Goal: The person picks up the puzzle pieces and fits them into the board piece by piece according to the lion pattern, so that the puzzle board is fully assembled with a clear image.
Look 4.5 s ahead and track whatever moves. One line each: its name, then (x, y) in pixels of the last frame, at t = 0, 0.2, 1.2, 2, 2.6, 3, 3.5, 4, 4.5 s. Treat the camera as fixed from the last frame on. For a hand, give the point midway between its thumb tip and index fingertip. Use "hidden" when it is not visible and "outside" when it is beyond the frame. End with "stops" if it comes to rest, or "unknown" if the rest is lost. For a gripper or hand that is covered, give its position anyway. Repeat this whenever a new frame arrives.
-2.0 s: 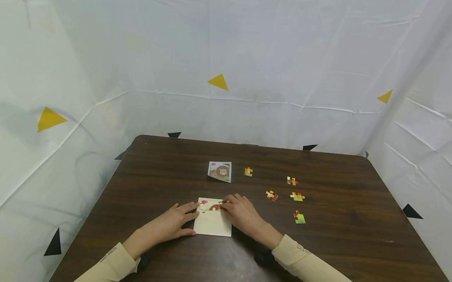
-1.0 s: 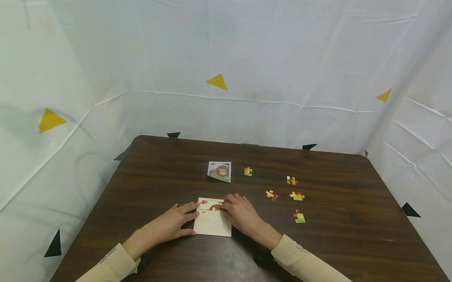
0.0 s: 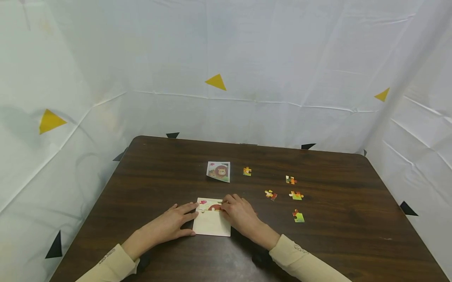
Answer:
right hand: (223, 208) (223, 207) (247, 194) (278, 180) (290, 178) (287, 177) (288, 179) (287, 180) (287, 176)

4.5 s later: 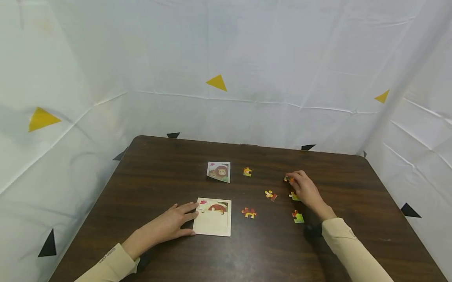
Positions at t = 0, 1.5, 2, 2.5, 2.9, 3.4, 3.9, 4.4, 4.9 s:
white, green and orange puzzle piece: (288, 179) (240, 190) (222, 198) (209, 208) (205, 212) (202, 213) stops
right hand: (287, 177) (241, 190) (224, 198) (214, 207) (209, 212) (206, 213) stops

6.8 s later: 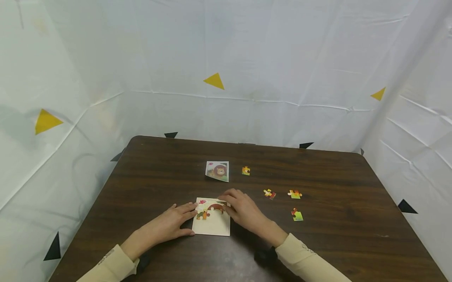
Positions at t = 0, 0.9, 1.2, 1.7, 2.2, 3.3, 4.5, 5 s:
red and yellow lion face puzzle piece: (248, 211) (248, 211) (248, 211) (248, 211) (248, 211) (242, 213) (237, 214) (232, 212)
right hand: (223, 201) (258, 185) (263, 187) (259, 195) (248, 207) (242, 208) (237, 210) (233, 210)

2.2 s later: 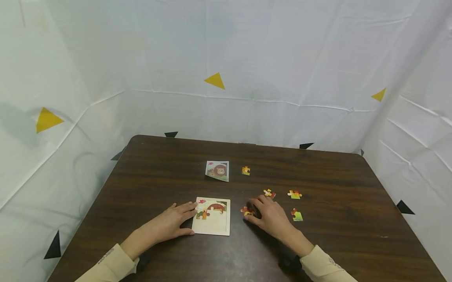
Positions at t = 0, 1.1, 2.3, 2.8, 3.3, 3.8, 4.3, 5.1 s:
red and yellow lion face puzzle piece: (247, 211) (242, 212) (237, 213) (232, 212) (229, 210) (225, 212) (220, 215) (211, 214)
right hand: (247, 207) (242, 208) (237, 210) (233, 210) (230, 209) (225, 210) (221, 212) (214, 210)

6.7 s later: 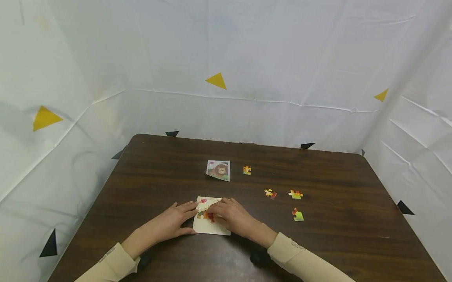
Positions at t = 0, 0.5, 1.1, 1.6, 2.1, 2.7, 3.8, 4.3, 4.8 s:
right hand: (213, 213) (214, 215) (214, 216) (214, 217) (214, 215) (214, 216) (241, 194) (253, 187) (262, 185)

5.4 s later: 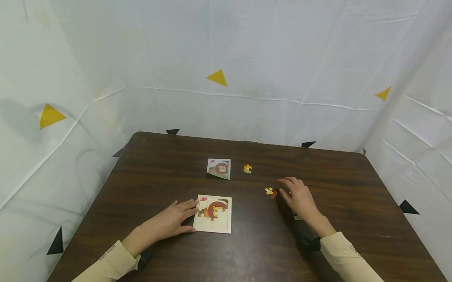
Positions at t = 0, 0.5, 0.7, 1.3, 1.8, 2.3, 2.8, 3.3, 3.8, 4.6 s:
yellow and reddish-brown puzzle piece: (271, 192) (271, 192) (270, 192) (268, 194) (265, 194) (259, 194) (252, 196) (245, 199) (236, 203) (223, 209)
right hand: (278, 184) (272, 190) (270, 190) (267, 192) (266, 192) (260, 192) (253, 194) (247, 198) (239, 203) (226, 211)

